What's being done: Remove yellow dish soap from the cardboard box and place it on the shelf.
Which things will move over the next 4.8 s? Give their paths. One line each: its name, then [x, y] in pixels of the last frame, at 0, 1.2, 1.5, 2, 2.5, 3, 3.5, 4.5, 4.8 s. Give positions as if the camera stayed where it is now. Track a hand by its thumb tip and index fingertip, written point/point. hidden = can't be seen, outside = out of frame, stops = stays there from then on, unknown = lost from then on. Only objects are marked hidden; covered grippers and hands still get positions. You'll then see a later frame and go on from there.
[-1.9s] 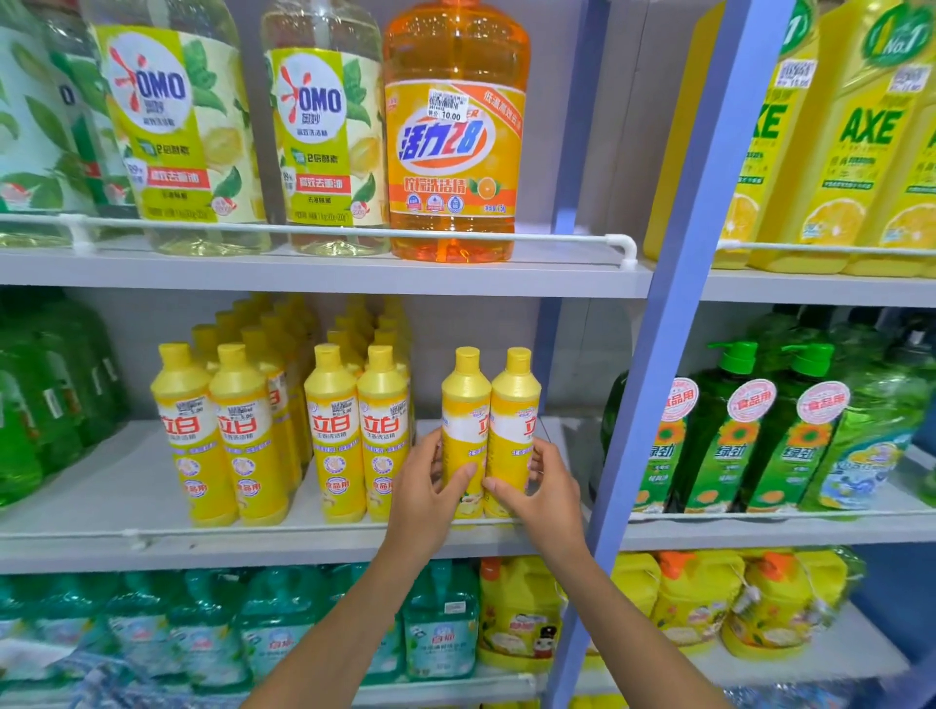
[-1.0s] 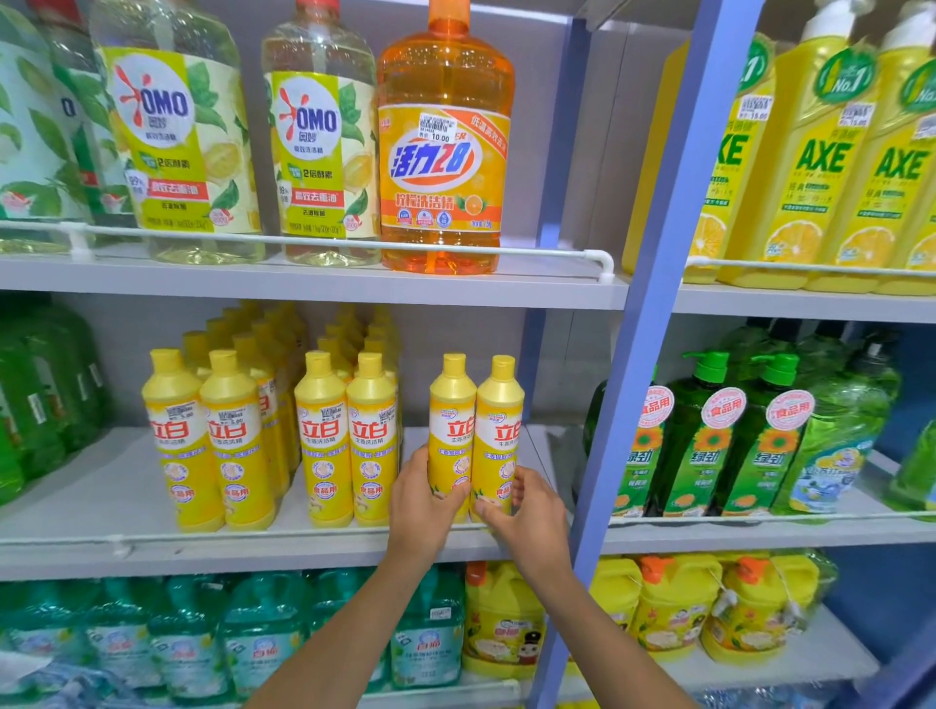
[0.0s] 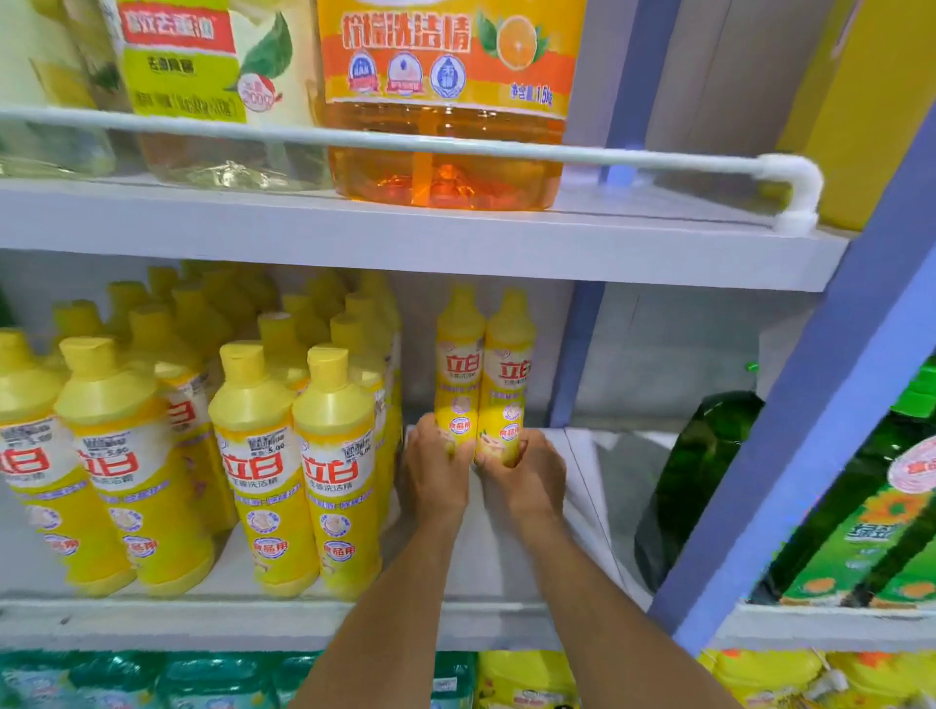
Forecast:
yellow dish soap bottle: [458, 373] [461, 359] stops
yellow dish soap bottle: [506, 376] [506, 362] stops
left hand: [473, 443]/[448, 430] [474, 425]/[446, 416] [475, 425]/[445, 416] [483, 482]/[455, 447] [476, 637]/[437, 533] outside outside outside outside
right hand: [479, 451]/[500, 460] [481, 430]/[513, 421] [480, 429]/[512, 421] [493, 473]/[513, 450] [498, 596]/[552, 523] outside outside outside outside

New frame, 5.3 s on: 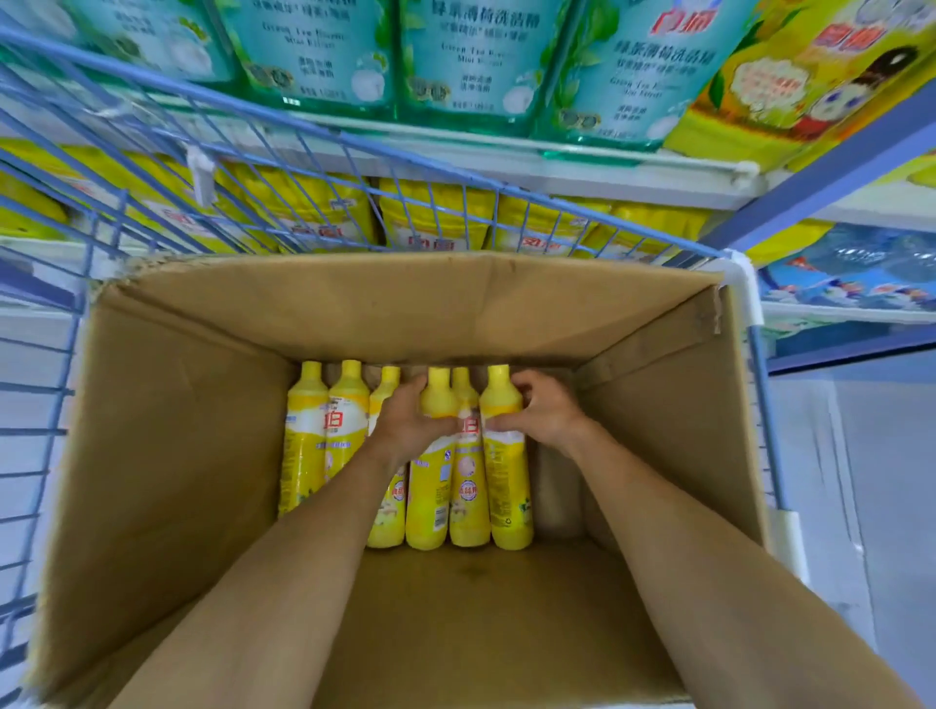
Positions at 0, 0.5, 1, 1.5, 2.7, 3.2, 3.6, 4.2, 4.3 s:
left hand: [467, 424]/[450, 390] [586, 288]/[554, 157] unknown
right hand: [489, 432]/[507, 389] [655, 327]/[669, 247] unknown

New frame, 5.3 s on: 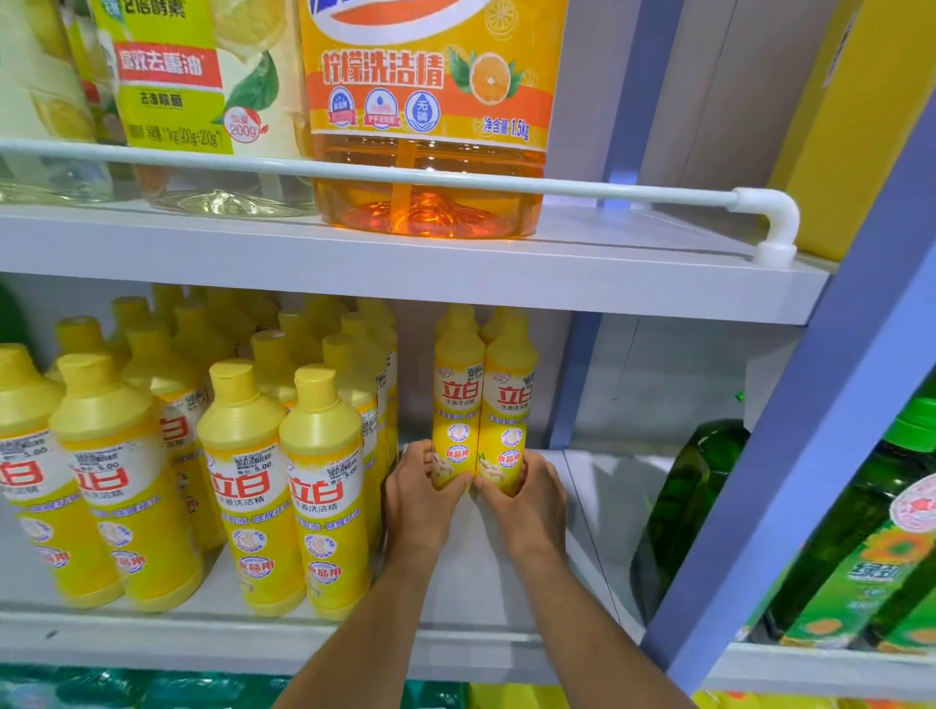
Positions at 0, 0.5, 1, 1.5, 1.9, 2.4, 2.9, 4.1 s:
yellow dish soap bottle: [458, 398] [458, 400] [454, 343] stops
yellow dish soap bottle: [507, 402] [507, 405] [509, 348] stops
left hand: [472, 475]/[434, 447] [472, 473]/[435, 446] [493, 507]/[456, 471] outside/[404, 617] outside outside outside outside
right hand: [468, 473]/[509, 454] [471, 472]/[511, 454] [485, 499]/[521, 468] outside/[527, 593] outside outside outside outside

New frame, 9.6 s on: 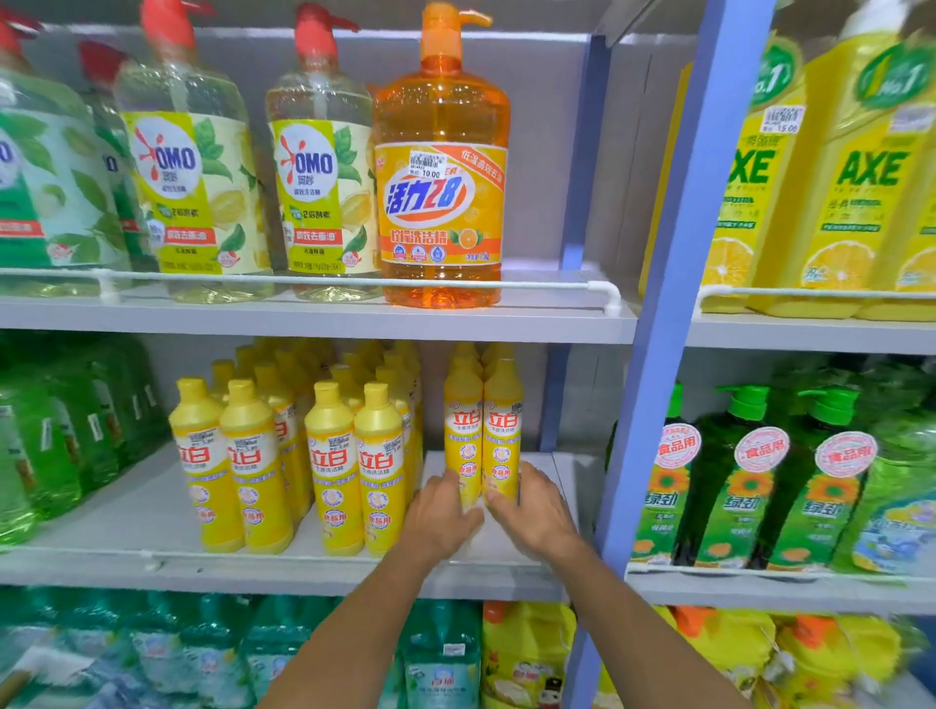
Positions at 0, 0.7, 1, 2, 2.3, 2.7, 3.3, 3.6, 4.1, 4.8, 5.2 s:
yellow dish soap bottle: hidden outside outside outside outside outside outside outside outside [410, 469] [451, 477]
yellow dish soap bottle: hidden outside outside outside outside outside outside outside outside [485, 465] [506, 477]
left hand: [486, 513]/[465, 493] outside outside outside outside outside outside outside [267, 613]/[278, 577] [457, 398]/[449, 380] [480, 431]/[459, 401]
right hand: [486, 495]/[503, 488] outside/[329, 672] outside outside outside outside outside outside [289, 671]/[350, 567] [486, 452]/[515, 388] [496, 468]/[524, 414]

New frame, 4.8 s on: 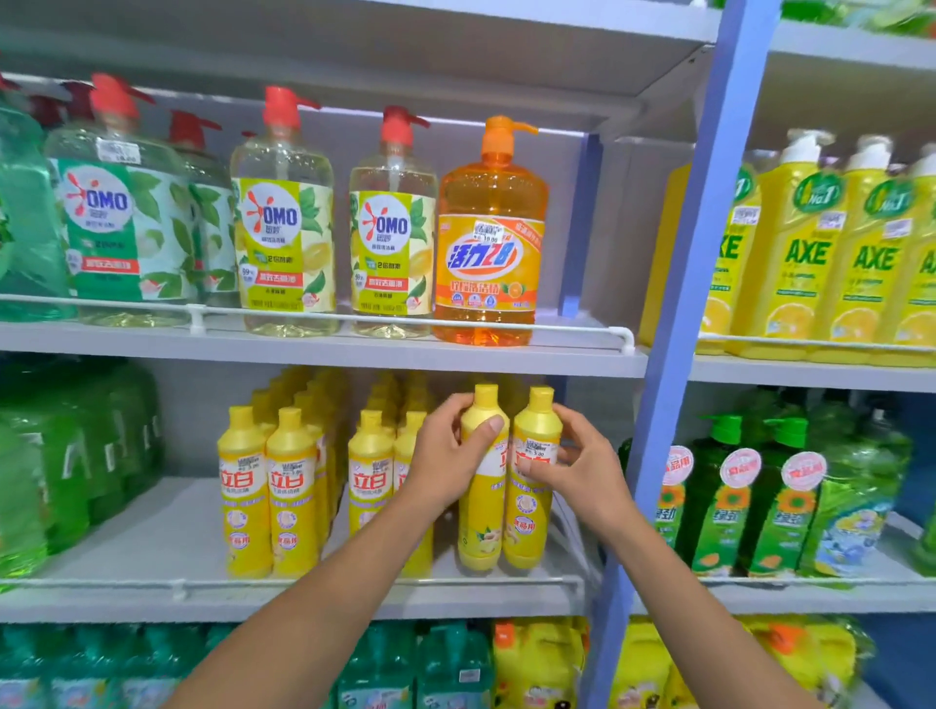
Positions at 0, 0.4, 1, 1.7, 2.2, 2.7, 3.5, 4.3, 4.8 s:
yellow dish soap bottle: [483, 478] [501, 491] [498, 492] [491, 474] stops
left hand: [500, 422]/[489, 408] [511, 453]/[489, 428] [506, 527]/[481, 496] [505, 512]/[477, 487] [497, 509]/[476, 492] [497, 506]/[481, 489] [491, 507]/[475, 481] [490, 509]/[475, 486] [503, 554]/[478, 525]
right hand: [522, 470]/[543, 415] [523, 487]/[544, 440] [517, 540]/[533, 504] [508, 526]/[524, 494] [507, 521]/[520, 495] [507, 519]/[518, 492] [507, 513]/[517, 490] [508, 514]/[516, 491] [517, 535]/[523, 514]

